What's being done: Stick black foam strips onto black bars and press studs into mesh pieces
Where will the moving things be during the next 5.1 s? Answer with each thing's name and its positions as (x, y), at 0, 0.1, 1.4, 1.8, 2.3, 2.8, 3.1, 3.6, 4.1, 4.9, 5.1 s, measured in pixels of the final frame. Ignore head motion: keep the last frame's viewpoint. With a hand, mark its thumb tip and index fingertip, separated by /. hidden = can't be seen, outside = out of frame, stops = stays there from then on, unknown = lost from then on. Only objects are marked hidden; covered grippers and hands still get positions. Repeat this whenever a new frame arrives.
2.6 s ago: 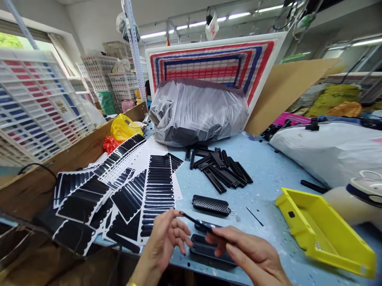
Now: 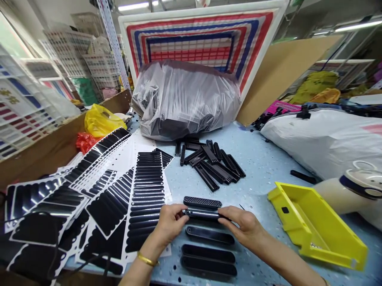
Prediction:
left hand: (186, 217)/(191, 211) (186, 217)/(191, 211) (186, 216)/(189, 212) (186, 216)/(189, 211) (186, 215)/(189, 212) (186, 215)/(189, 212) (186, 215)/(189, 212) (186, 215)/(189, 212) (186, 208)/(187, 210) (192, 208)/(187, 212) (191, 202)/(187, 211)
right hand: (221, 218)/(214, 214) (216, 217)/(211, 214) (215, 218)/(211, 222) stops

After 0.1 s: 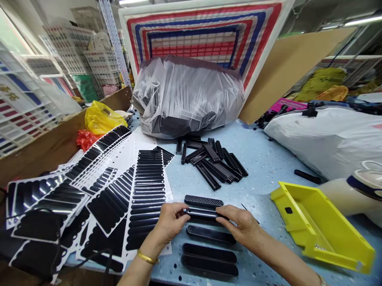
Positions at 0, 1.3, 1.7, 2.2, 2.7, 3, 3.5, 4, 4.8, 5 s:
left hand: (187, 216)/(192, 209) (187, 214)/(190, 210) (187, 215)/(190, 210) (187, 214)/(190, 211) (187, 214)/(190, 210) (187, 214)/(190, 211) (187, 214)/(190, 211) (187, 207)/(188, 209) (193, 207)/(188, 210) (192, 201)/(188, 210)
right hand: (218, 216)/(212, 213) (216, 217)/(213, 221) (216, 218)/(214, 222) (217, 218)/(214, 223) (217, 217)/(215, 224) (216, 217)/(214, 223) stops

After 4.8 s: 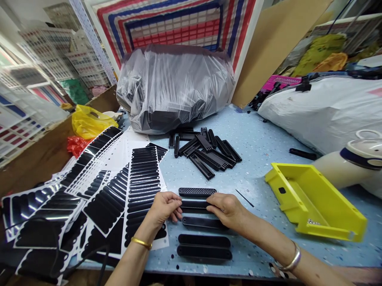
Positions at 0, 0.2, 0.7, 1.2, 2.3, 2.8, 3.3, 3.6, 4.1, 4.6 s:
glossy black foam strip: (195, 204) (194, 203) (195, 206) (196, 204) (197, 207) (201, 208) (198, 204) (201, 205) stops
left hand: (186, 198)/(182, 202) (184, 193)/(183, 202) (188, 201)/(184, 206) (187, 201)/(184, 206) (188, 202)/(184, 207) (188, 203)/(185, 207) (189, 203)/(185, 208) (189, 203)/(185, 208) (187, 204)/(187, 211) (198, 209)/(198, 208)
right hand: (209, 206)/(208, 212) (208, 206)/(207, 211) (208, 206)/(205, 209) (208, 206)/(205, 209) (211, 211)/(203, 208) (230, 204)/(223, 204) (210, 201)/(221, 215) (216, 196)/(217, 205) (219, 197)/(222, 211) (203, 201)/(209, 209)

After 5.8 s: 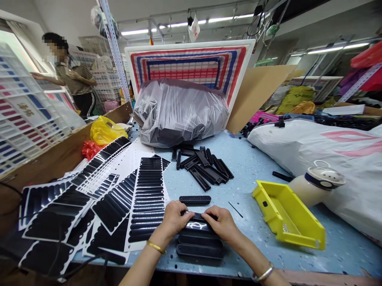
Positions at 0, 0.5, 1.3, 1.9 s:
left hand: (192, 212)/(189, 213) (186, 209)/(186, 219) (125, 224)/(123, 222) (131, 228)/(130, 218)
right hand: (203, 211)/(204, 217) (205, 213)/(204, 222) (210, 233)/(209, 229) (147, 246)/(141, 232)

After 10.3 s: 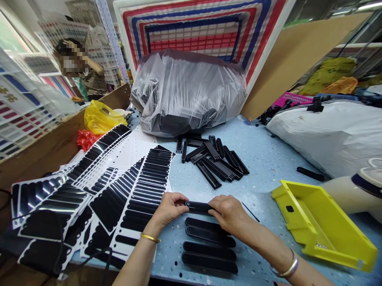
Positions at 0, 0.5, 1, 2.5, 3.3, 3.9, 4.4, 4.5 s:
left hand: (188, 209)/(190, 203) (189, 209)/(190, 203) (188, 201)/(189, 201) (191, 201)/(189, 206) stops
right hand: (212, 210)/(211, 213) (211, 210)/(211, 213) (211, 210)/(211, 214) (210, 211)/(206, 210) (211, 211)/(205, 208) (211, 212)/(205, 207) (215, 209)/(208, 206) (218, 204)/(211, 203)

